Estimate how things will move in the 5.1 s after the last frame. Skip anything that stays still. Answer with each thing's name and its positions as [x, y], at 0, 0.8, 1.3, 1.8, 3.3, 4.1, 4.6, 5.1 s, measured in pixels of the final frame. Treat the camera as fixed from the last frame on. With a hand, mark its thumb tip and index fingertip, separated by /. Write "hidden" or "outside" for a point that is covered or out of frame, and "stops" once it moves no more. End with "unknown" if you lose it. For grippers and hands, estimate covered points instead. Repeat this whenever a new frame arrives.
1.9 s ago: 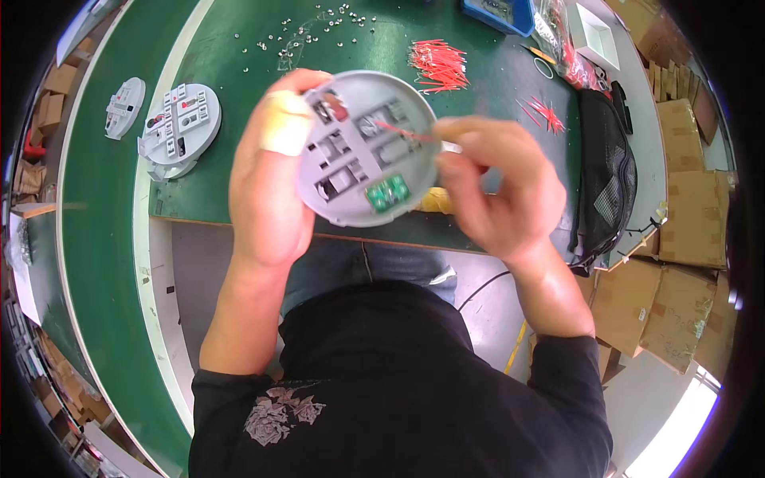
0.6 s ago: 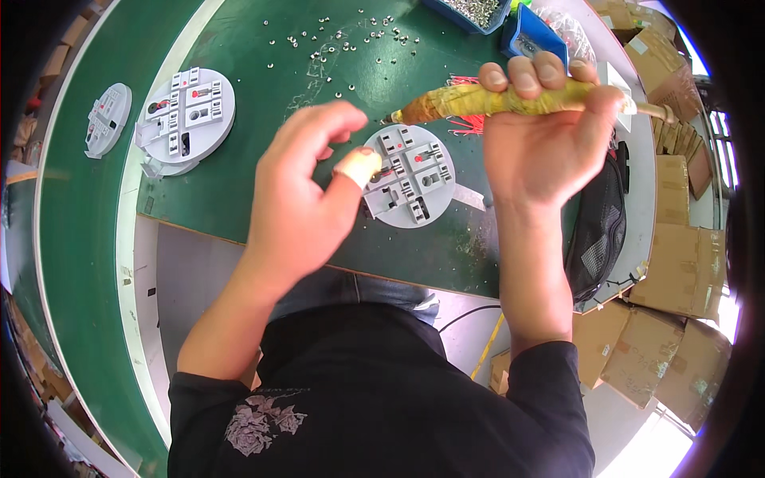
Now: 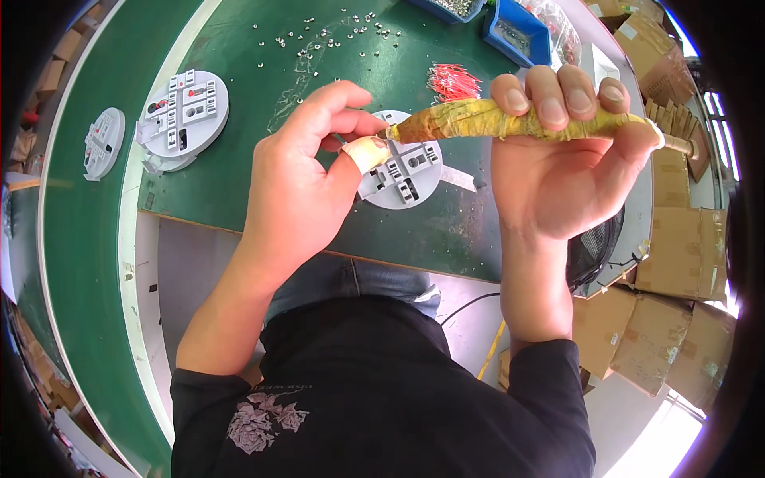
round grey plastic housing: [396, 161] [452, 172] [430, 169] [382, 134] [411, 119] [408, 107] [394, 93] [394, 93]
yellow tape-wrapped hand tool: [532, 121] [611, 179] [576, 144] [441, 52] [556, 86] [455, 10] [540, 58] [591, 99]
left hand: [374, 149]/[368, 101] [465, 227]/[479, 136] [445, 225]/[453, 133] [411, 179]/[391, 96] [429, 166]/[425, 77] [426, 156]/[424, 80] [404, 116]/[392, 45] [438, 132]/[426, 23]
right hand: [657, 152]/[630, 116] [688, 172]/[655, 181] [634, 124]/[566, 147] [435, 16]/[418, 52] [645, 65]/[598, 70] outside/[433, 9] [609, 12]/[601, 36] unknown

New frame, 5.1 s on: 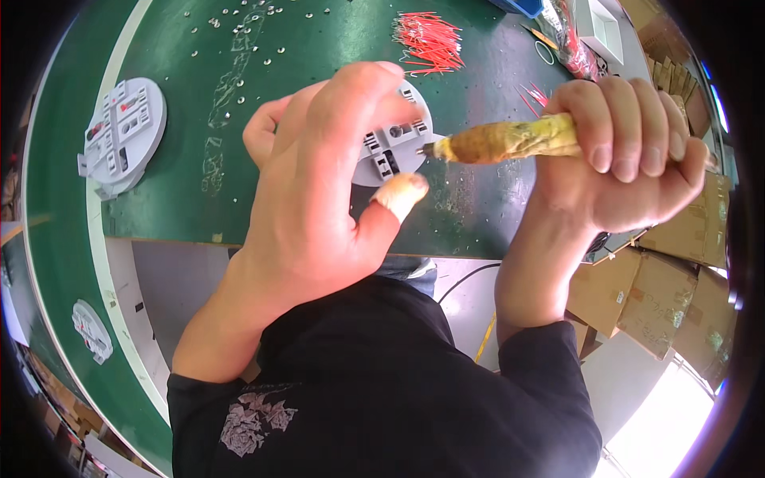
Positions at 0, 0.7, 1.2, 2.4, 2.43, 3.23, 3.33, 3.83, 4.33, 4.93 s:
round grey plastic housing: [382, 134] [396, 104] [384, 95] [369, 139] [383, 145] [375, 195] [363, 197] [372, 202] [367, 203] [355, 185]
yellow tape-wrapped hand tool: [568, 135] [581, 138] [552, 77] [586, 125] [568, 122] [517, 158] [492, 166] [498, 166] [480, 259] [478, 236]
short red wire: hidden hidden hidden [383, 47] [395, 54] [387, 145] hidden hidden hidden hidden
left hand: [406, 177]/[400, 69] [396, 173]/[406, 59] [398, 155]/[401, 45] [244, 133]/outside [262, 137]/[346, 1] [308, 230]/[323, 58] [307, 243]/[308, 55] [366, 283]/[304, 68] [351, 367]/[408, 202] [393, 325]/[314, 102]
right hand: [702, 151]/[671, 172] [698, 191]/[653, 192] [704, 164]/[615, 139] [558, 83]/[526, 77] [531, 81]/[501, 79] [402, 169]/[403, 142] [392, 183]/[389, 151] [401, 196]/[400, 172] [391, 215]/[413, 189] [384, 216]/[391, 175]

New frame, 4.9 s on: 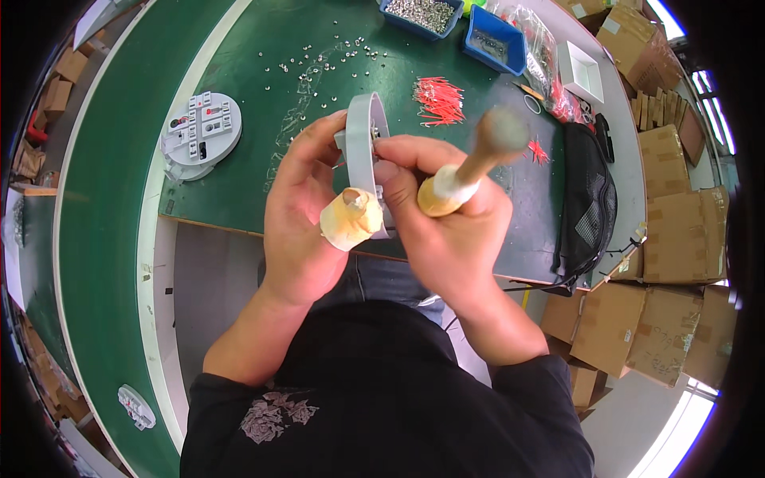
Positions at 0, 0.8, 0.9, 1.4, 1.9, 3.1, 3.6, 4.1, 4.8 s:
round grey plastic housing: [366, 163] [346, 196] [337, 195] [79, 262] [97, 333] stops
round grey plastic housing: [136, 406] [136, 406] [136, 406] [136, 406] [159, 447] [264, 133] [363, 149] [365, 161] [381, 171]
yellow tape-wrapped hand tool: [440, 194] [433, 190] [427, 187] [487, 113] [439, 115] [475, 138] [453, 148] [447, 163] [456, 128]
left hand: [370, 206]/[347, 111] [316, 199]/[320, 151] [301, 200]/[302, 152] [65, 258]/[61, 246] [138, 418]/[126, 416] [246, 144]/[218, 86] [350, 151]/[352, 82] [356, 159]/[362, 96] [397, 168]/[401, 109]
right hand: [380, 179]/[382, 150] [377, 198]/[380, 184] [378, 199]/[384, 187] [467, 129]/[476, 119] [434, 122]/[440, 112] [422, 145]/[426, 131] [415, 146]/[420, 130] [407, 151]/[412, 131] [425, 140]/[423, 100]

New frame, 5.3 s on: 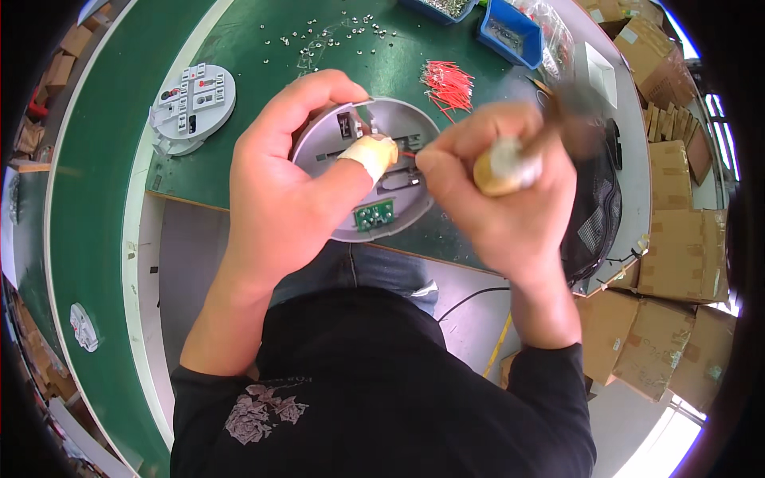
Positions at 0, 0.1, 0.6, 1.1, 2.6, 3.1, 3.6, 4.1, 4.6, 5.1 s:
round grey plastic housing: [367, 170] [366, 168] [401, 107] [385, 128] [401, 148] [398, 149] [392, 149] [400, 148] [364, 142] [380, 158]
yellow tape-wrapped hand tool: [504, 170] [467, 224] [585, 87] [474, 17] [558, 114] [507, 94] [484, 87] [485, 74] [607, 162] [480, 128]
left hand: [385, 150]/[367, 102] [375, 147]/[359, 103] [389, 156]/[406, 125] [394, 181]/[406, 165] [414, 193]/[420, 112] [413, 190]/[410, 112] [420, 195]/[409, 113] [425, 193]/[416, 116] [332, 119]/[366, 88] [355, 156]/[379, 87]
right hand: [429, 161]/[455, 143] [413, 183]/[443, 178] [623, 56]/[606, 64] outside [638, 95]/[572, 66] [547, 61]/[490, 89] [447, 46]/[446, 80] [432, 39]/[437, 69] [628, 96]/[602, 91] [411, 110]/[409, 107]

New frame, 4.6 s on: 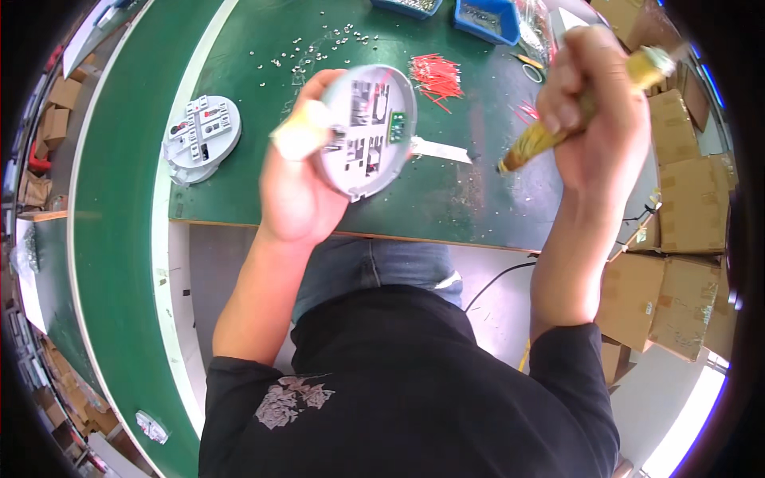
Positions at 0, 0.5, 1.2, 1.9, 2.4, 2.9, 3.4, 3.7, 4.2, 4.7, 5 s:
round grey plastic housing: [365, 131] [382, 141] [377, 132] [402, 132] [410, 132] [409, 131] [402, 137] [395, 151] [371, 157] [331, 153] [101, 200]
yellow tape-wrapped hand tool: [586, 108] [464, 101] [456, 131] [480, 120] [480, 181] [474, 167] [475, 161] [473, 135] [429, 121] [478, 101] [474, 87]
left hand: [332, 114]/[360, 85] [354, 138]/[369, 82] [341, 125]/[344, 72] [402, 181]/[379, 83] [410, 162]/[391, 81] [420, 168]/[385, 77] [376, 147]/[408, 116] [353, 156]/[372, 108] [342, 150]/[360, 123] [293, 149]/[295, 104] [88, 196]/[90, 178]
right hand: [588, 41]/[564, 43] [398, 95]/[398, 94] [391, 128]/[390, 111] [415, 132]/[419, 122] [420, 144]/[435, 127] [424, 138]/[430, 128] [413, 139]/[415, 125] [409, 145]/[411, 129] [382, 153]/[385, 138] [440, 114]/[445, 107] [457, 96]/[468, 91]

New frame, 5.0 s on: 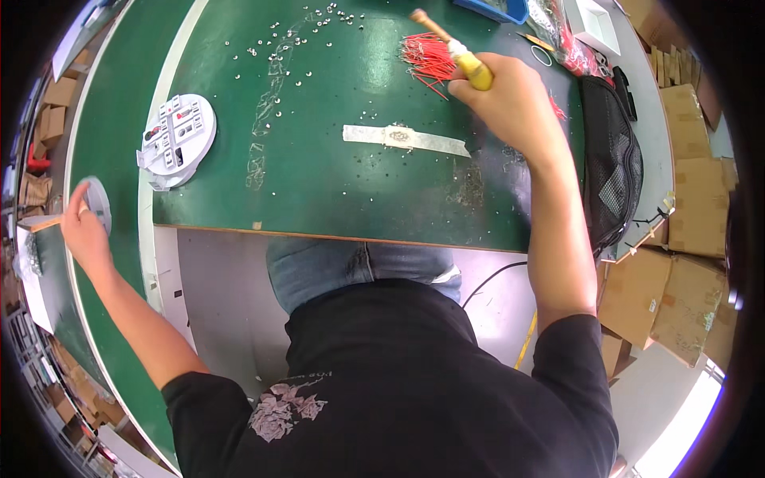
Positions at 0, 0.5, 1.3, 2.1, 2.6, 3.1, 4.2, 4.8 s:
round grey plastic housing: [94, 209] [104, 252] stops
round grey plastic housing: [178, 135] [176, 135] [290, 132] [347, 158] [334, 128] [335, 97] [356, 57] [384, 34]
yellow tape-wrapped hand tool: [477, 73] [437, 71] [445, 90] [393, 72] [394, 70] [396, 52] [426, 29] [509, 28]
short red wire: hidden hidden [362, 98] [361, 113] hidden hidden hidden [429, 30]
left hand: [83, 204]/[84, 185] [196, 156]/[195, 89] [315, 131]/[302, 46] [374, 155]/[368, 78] [359, 131]/[361, 61] [359, 108]/[363, 44] [371, 79]/[373, 25] [392, 50]/[406, 25]
right hand: [458, 83]/[471, 77] [438, 83]/[454, 76] [388, 112]/[385, 97] [368, 97]/[351, 59] [382, 81]/[353, 53] [385, 65]/[364, 32] [407, 37]/[395, 10] [450, 21]/[467, 11]

